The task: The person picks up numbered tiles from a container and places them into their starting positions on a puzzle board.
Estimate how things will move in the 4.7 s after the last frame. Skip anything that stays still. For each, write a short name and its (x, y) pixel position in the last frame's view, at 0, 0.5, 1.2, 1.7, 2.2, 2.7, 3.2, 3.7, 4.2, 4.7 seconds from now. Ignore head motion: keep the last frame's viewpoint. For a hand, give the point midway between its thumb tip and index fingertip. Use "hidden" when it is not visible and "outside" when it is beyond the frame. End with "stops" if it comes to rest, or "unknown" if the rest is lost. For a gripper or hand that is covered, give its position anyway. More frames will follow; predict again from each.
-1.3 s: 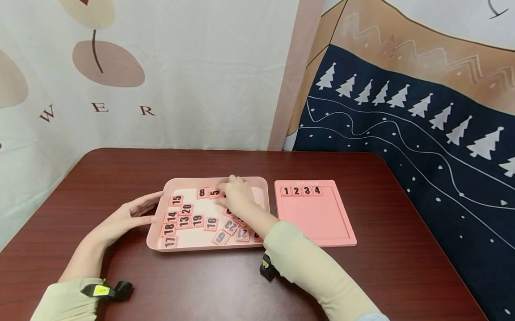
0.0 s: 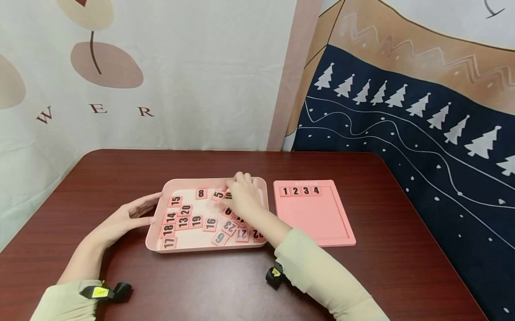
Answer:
pink number 5 tile: (219, 195) (239, 188) (287, 185) (320, 184) (329, 188) stops
right hand: (213, 198) (232, 191) (281, 188) (313, 186) (323, 192) (322, 194) (322, 195) (321, 193) (314, 187) (262, 194)

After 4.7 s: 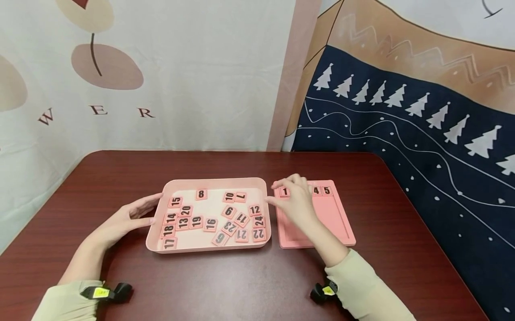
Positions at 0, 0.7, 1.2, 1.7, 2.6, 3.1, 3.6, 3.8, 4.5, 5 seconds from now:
pink number 6 tile: (229, 211) (229, 211) (230, 211) (230, 212) (258, 197) (283, 197) (288, 201) (288, 202) (286, 200) hidden
right hand: (262, 194) (223, 207) (223, 214) (225, 215) (253, 199) (278, 198) (284, 202) (282, 203) (278, 199) (251, 196)

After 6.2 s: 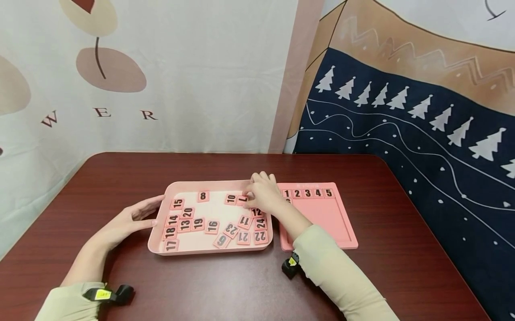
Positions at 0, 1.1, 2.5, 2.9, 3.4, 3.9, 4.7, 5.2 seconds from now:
pink number 7 tile: (242, 199) (274, 198) (303, 209) (303, 209) (302, 204) stops
right hand: (235, 202) (266, 200) (297, 208) (297, 212) (297, 205) (295, 205) (244, 195) (210, 195)

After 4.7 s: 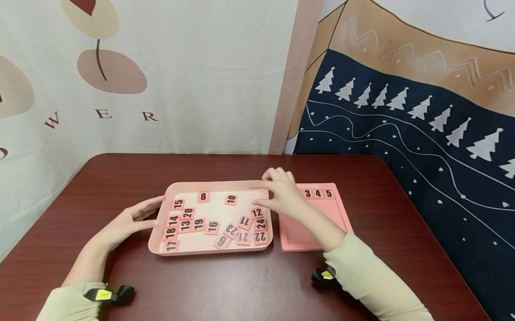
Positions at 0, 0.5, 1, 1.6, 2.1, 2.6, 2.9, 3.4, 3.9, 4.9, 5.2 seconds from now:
pink number 8 tile: (204, 197) (204, 197) (204, 197) (203, 197) (204, 200) (214, 204) (221, 201) (242, 201) (276, 203) (311, 202) (310, 203)
right hand: (244, 195) (210, 196) (197, 197) (197, 198) (199, 202) (209, 205) (216, 203) (238, 201) (273, 205) (307, 203) (307, 204)

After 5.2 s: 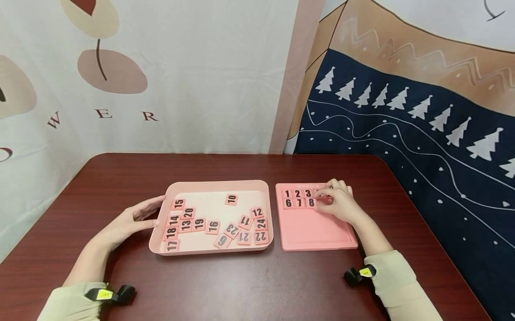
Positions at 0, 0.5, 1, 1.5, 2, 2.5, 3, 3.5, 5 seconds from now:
pink number 9 tile: (223, 241) (223, 241) (223, 241) (223, 241) (223, 241) (223, 241) (223, 239) (223, 237) (274, 211)
right hand: (307, 203) (305, 203) (294, 199) (257, 210) (225, 231) (213, 241) (213, 241) (214, 241) (269, 213)

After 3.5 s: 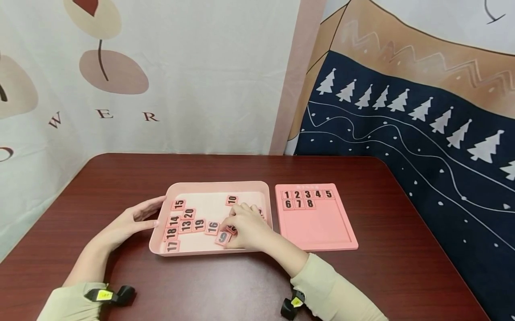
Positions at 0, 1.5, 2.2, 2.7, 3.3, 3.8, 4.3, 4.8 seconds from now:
pink number 9 tile: (223, 238) (274, 212) (312, 203) (321, 202) stops
right hand: (214, 241) (270, 214) (307, 205) (317, 205) (316, 204) (312, 200) (281, 196) (242, 198)

